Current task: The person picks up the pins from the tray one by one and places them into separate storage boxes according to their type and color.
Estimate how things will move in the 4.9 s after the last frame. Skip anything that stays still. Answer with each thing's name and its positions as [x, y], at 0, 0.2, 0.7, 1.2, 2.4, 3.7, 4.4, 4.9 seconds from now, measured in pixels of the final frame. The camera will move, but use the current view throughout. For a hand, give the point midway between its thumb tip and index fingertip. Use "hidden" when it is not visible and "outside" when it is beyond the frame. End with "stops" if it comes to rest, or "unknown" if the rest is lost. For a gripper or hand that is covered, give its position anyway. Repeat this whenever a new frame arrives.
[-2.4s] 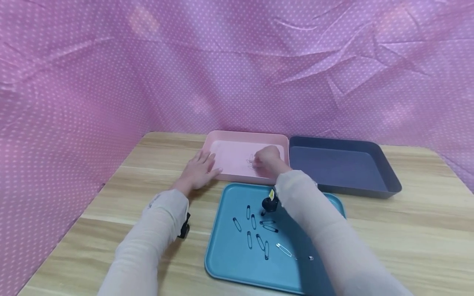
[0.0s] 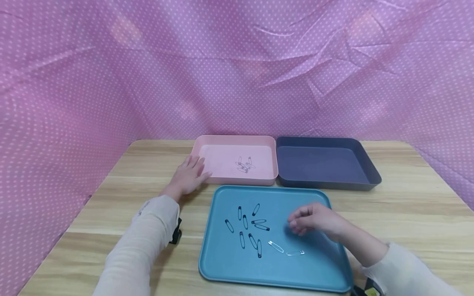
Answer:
silver safety pin: [295, 253] [295, 253] [295, 253] [294, 254] [290, 224] [261, 167] [250, 161] [246, 165]
right hand: [286, 222] [289, 231] [292, 247] [294, 252] [286, 219] [260, 161] [250, 157] [246, 157]

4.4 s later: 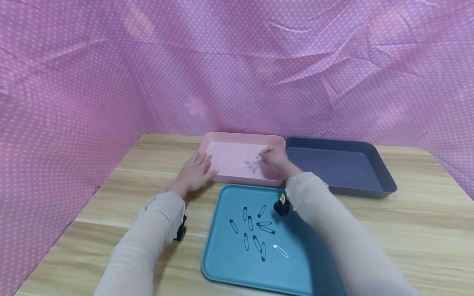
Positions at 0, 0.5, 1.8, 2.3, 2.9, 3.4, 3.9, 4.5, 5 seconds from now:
silver safety pin: [281, 251] [281, 251] [281, 251] [281, 251] [281, 251] [281, 251] [281, 251] [281, 247] [279, 241]
right hand: [258, 157] [255, 157] [269, 171] [273, 195] [279, 225] [280, 239] [279, 249] [281, 249] [282, 244]

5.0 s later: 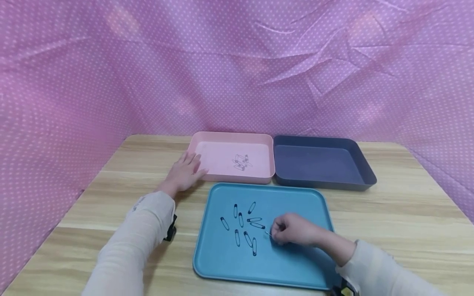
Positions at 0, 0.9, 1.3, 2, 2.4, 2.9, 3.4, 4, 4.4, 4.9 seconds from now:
silver safety pin: [269, 235] [259, 177] [249, 165] [239, 158] [237, 161] [238, 161] hidden hidden hidden hidden
right hand: [271, 238] [258, 180] [249, 163] [238, 155] [236, 156] [239, 152] [240, 154] [255, 152] [267, 152] [287, 155]

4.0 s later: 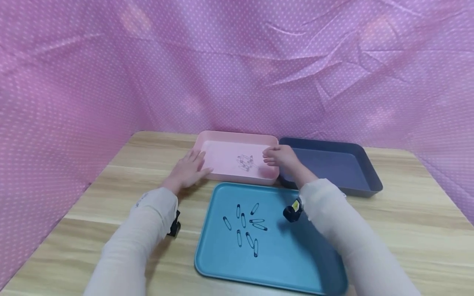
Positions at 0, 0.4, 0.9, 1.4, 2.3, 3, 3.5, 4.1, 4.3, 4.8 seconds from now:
left hand: [205, 159] [205, 158] [206, 158] [209, 159] [227, 184] [230, 212] [226, 217] stops
right hand: [261, 153] [272, 154] [293, 157] [322, 162] [350, 170] [358, 172] [352, 172] stops

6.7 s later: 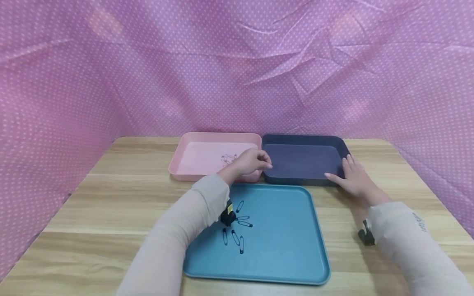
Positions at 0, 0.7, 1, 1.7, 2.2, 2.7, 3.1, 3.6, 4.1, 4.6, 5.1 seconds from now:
black safety pin: [274, 167] [288, 162] [292, 165] [294, 170] stops
left hand: [268, 166] [281, 160] [284, 164] [286, 164] [286, 162] [270, 166] [258, 174] [244, 184] [233, 193] [221, 200] [221, 204]

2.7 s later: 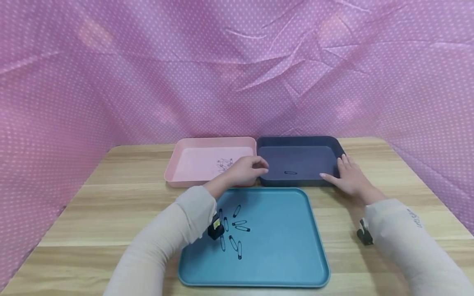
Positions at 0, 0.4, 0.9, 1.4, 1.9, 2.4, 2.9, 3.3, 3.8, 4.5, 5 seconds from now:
black safety pin: [221, 215] [221, 215] [221, 215] [221, 215] [221, 215] [220, 214] [221, 215] [224, 205] [236, 189] [265, 172] [277, 163]
left hand: [265, 169] [253, 177] [240, 188] [229, 197] [218, 205] [217, 209] [215, 210] [218, 202] [231, 186] [257, 170] [270, 162]

